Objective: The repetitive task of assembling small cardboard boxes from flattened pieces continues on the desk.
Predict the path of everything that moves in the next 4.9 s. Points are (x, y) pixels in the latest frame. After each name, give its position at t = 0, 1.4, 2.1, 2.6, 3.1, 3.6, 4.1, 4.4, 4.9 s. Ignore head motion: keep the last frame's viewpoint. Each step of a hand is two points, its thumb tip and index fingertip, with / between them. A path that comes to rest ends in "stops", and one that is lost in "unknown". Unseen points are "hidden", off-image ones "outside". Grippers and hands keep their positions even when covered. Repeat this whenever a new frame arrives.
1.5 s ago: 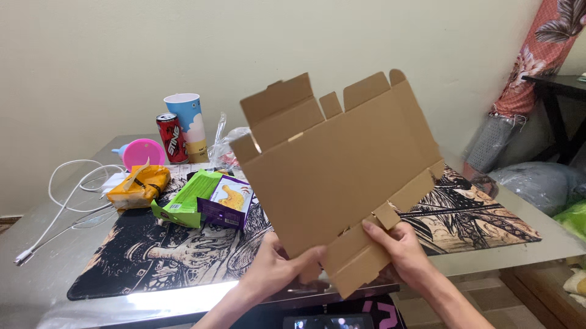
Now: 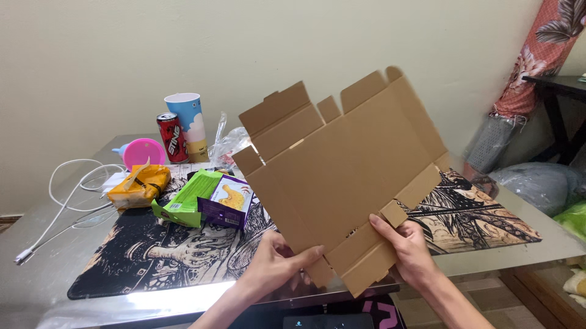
flat brown cardboard box blank: (343, 175) (325, 161) (310, 158) (321, 154) (338, 147) (331, 152) (311, 155) stops
left hand: (324, 253)/(321, 262) (322, 250)/(316, 251) (308, 231)/(311, 240) (299, 225)/(302, 228) (292, 216)/(300, 228) (298, 222)/(291, 224) (292, 219)/(287, 217) (293, 221)/(272, 219) (294, 223)/(292, 217)
right hand: (373, 223)/(372, 227) (386, 218)/(387, 207) (362, 233)/(361, 226) (375, 221)/(378, 214) (372, 225)/(373, 220) (373, 225)/(374, 216) (384, 214)/(381, 217) (391, 212)/(383, 214) (392, 213)/(384, 214)

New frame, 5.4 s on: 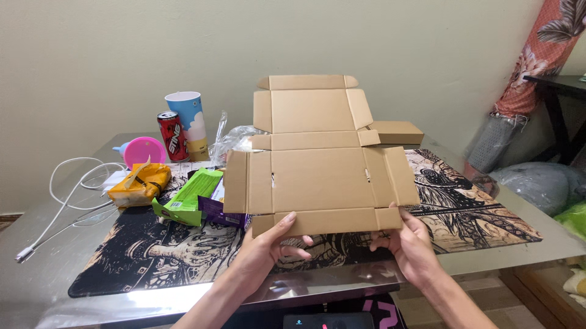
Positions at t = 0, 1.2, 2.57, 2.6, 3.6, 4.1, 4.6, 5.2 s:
flat brown cardboard box blank: (317, 154) (325, 158) (318, 166) (319, 166) (311, 164) (317, 164) (329, 168) (331, 167)
left hand: (295, 222)/(302, 220) (304, 227)/(295, 230) (311, 233)/(320, 248) (311, 233)/(321, 248) (287, 215)/(294, 211) (292, 217)/(301, 221) (302, 222)/(309, 237) (302, 227)/(309, 234)
right hand: (392, 216)/(382, 214) (384, 218)/(371, 224) (385, 214)/(377, 224) (385, 214)/(377, 223) (419, 203)/(393, 201) (396, 210)/(388, 197) (382, 217)/(385, 205) (386, 214)/(380, 200)

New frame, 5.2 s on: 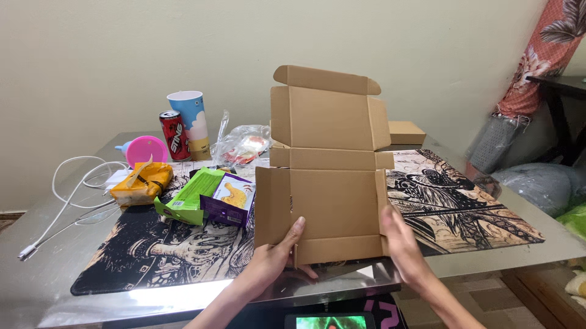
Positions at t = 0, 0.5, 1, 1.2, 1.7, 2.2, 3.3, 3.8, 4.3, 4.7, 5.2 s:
left hand: (304, 226)/(310, 234) (305, 224)/(310, 238) (303, 224)/(310, 235) (304, 225)/(316, 243) (305, 224)/(313, 241) (303, 224)/(311, 238) (296, 218)/(306, 226) (297, 216)/(312, 220) (246, 201)/(287, 193) (286, 210)/(296, 210) (287, 216)/(293, 208)
right hand: (387, 214)/(382, 200) (388, 211)/(383, 204) (389, 212)/(385, 203) (389, 212)/(386, 203) (390, 211)/(385, 203) (389, 210)/(383, 204) (407, 205)/(401, 199) (403, 206)/(393, 212) (411, 206)/(404, 207) (408, 206)/(403, 211) (404, 207)/(396, 211)

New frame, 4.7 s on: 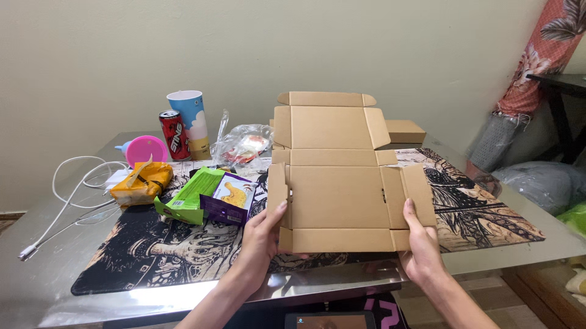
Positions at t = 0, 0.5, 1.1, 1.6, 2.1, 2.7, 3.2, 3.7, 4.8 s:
flat brown cardboard box blank: (334, 168) (332, 168) (324, 164) (322, 164) (323, 165) (324, 167) (323, 170) (326, 171) (317, 180)
left hand: (285, 209)/(296, 209) (287, 215)/(292, 207) (278, 213)/(281, 207) (269, 207)/(281, 216) (286, 209)/(283, 208) (291, 212)/(282, 202) (292, 215)/(282, 203) (268, 204)/(283, 205) (284, 209)/(294, 206)
right hand: (408, 204)/(403, 209) (404, 205)/(396, 210) (390, 211)/(394, 203) (388, 213)/(393, 207) (388, 213)/(390, 205) (389, 212)/(390, 203) (390, 211)/(390, 205) (392, 211)/(389, 205) (391, 210)/(383, 206)

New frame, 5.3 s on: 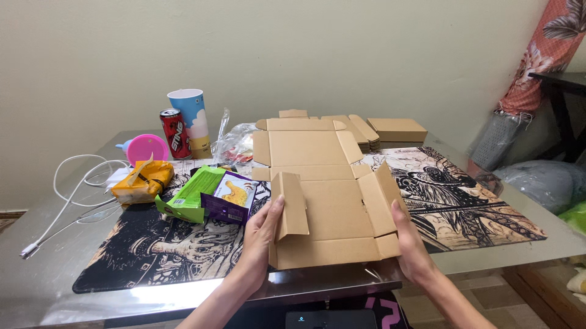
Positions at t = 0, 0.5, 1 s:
right hand: (398, 208)/(382, 200) (437, 203)/(413, 194) (397, 215)/(379, 213)

